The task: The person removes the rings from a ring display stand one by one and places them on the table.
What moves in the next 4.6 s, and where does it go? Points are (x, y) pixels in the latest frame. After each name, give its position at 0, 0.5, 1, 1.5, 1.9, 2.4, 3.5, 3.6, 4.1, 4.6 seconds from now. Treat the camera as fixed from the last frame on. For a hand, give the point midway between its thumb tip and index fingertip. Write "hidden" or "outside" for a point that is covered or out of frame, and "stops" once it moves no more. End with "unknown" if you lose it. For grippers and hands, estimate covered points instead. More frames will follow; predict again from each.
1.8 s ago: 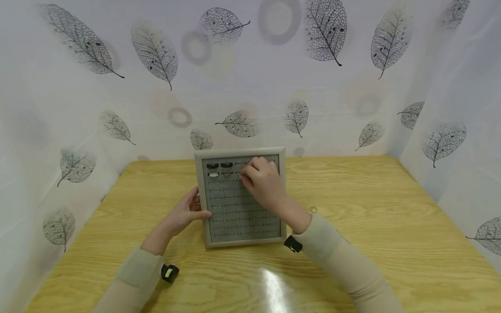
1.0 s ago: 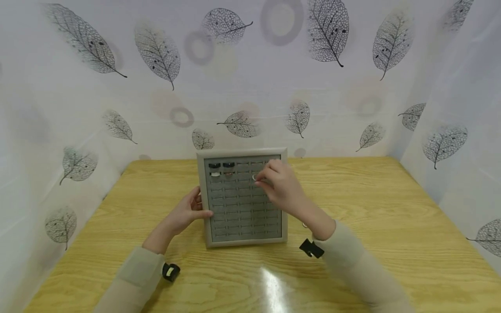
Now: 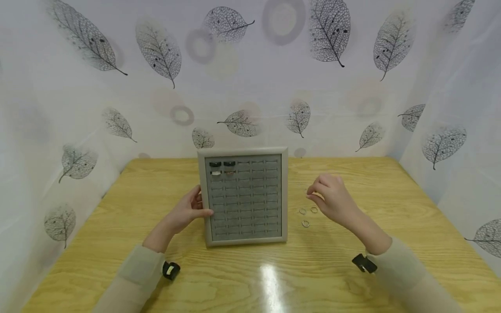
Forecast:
thin silver ring: (306, 195) (312, 210) (314, 220) (315, 224) stops
right hand: (308, 196) (313, 213) (314, 224) (316, 228) (316, 229) (317, 229) (317, 228) (317, 227) (318, 219) (312, 214)

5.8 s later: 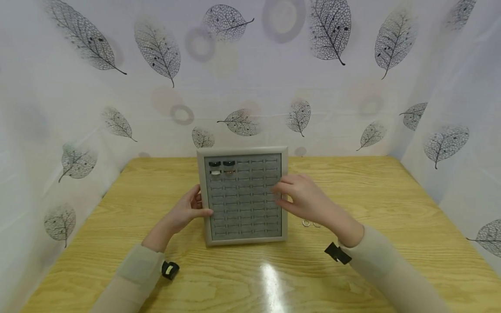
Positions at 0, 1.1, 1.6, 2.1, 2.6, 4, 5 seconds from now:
black ring: (229, 163) (229, 163) (229, 163) (229, 163) (228, 163) (256, 163) (297, 193)
right hand: (274, 199) (239, 171) (229, 165) (229, 165) (230, 165) (257, 167) (298, 198)

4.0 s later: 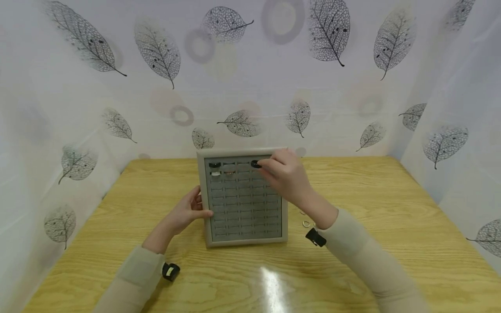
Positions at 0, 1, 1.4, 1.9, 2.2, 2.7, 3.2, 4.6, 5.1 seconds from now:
black ring: (256, 163) (297, 194) (304, 212) (307, 229) (309, 232) stops
right hand: (257, 167) (298, 199) (306, 217) (311, 234) (313, 237) (315, 239) (315, 240) (303, 229) (296, 219)

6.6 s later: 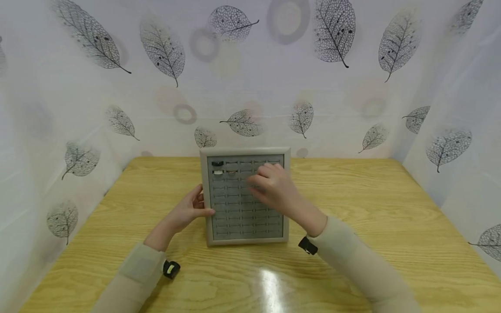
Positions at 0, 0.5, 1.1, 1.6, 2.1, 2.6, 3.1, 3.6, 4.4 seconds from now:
thin rose gold ring: (232, 172) (232, 172) (232, 172) (231, 173) (236, 173) (266, 183) (300, 193) (315, 210) (321, 234)
right hand: (247, 185) (235, 177) (232, 173) (232, 173) (236, 174) (266, 184) (303, 196) (317, 215) (324, 238)

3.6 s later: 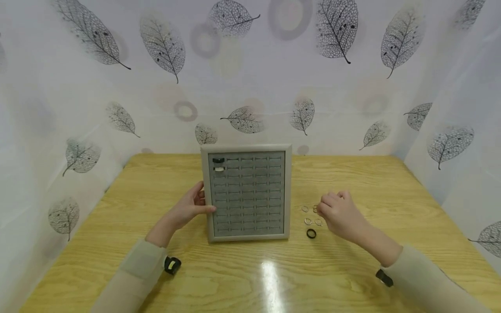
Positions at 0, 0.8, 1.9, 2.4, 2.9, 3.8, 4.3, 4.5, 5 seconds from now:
thin rose gold ring: (316, 207) (322, 231) stops
right hand: (318, 212) (324, 235) (319, 224) (306, 211) (284, 201) (249, 181) (231, 174) (227, 171) (220, 162)

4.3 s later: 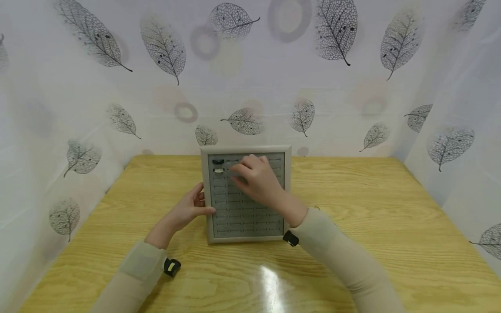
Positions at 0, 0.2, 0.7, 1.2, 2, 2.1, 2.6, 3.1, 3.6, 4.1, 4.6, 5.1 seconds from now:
dark glossy ring: (218, 162) (218, 162) (218, 162) (217, 162) (217, 162) (218, 162) (219, 161) (235, 164) (265, 174) (294, 188) (309, 207) (313, 227)
right hand: (231, 175) (226, 172) (220, 163) (219, 162) (220, 161) (220, 162) (221, 161) (236, 166) (267, 175) (296, 192) (311, 211) (315, 233)

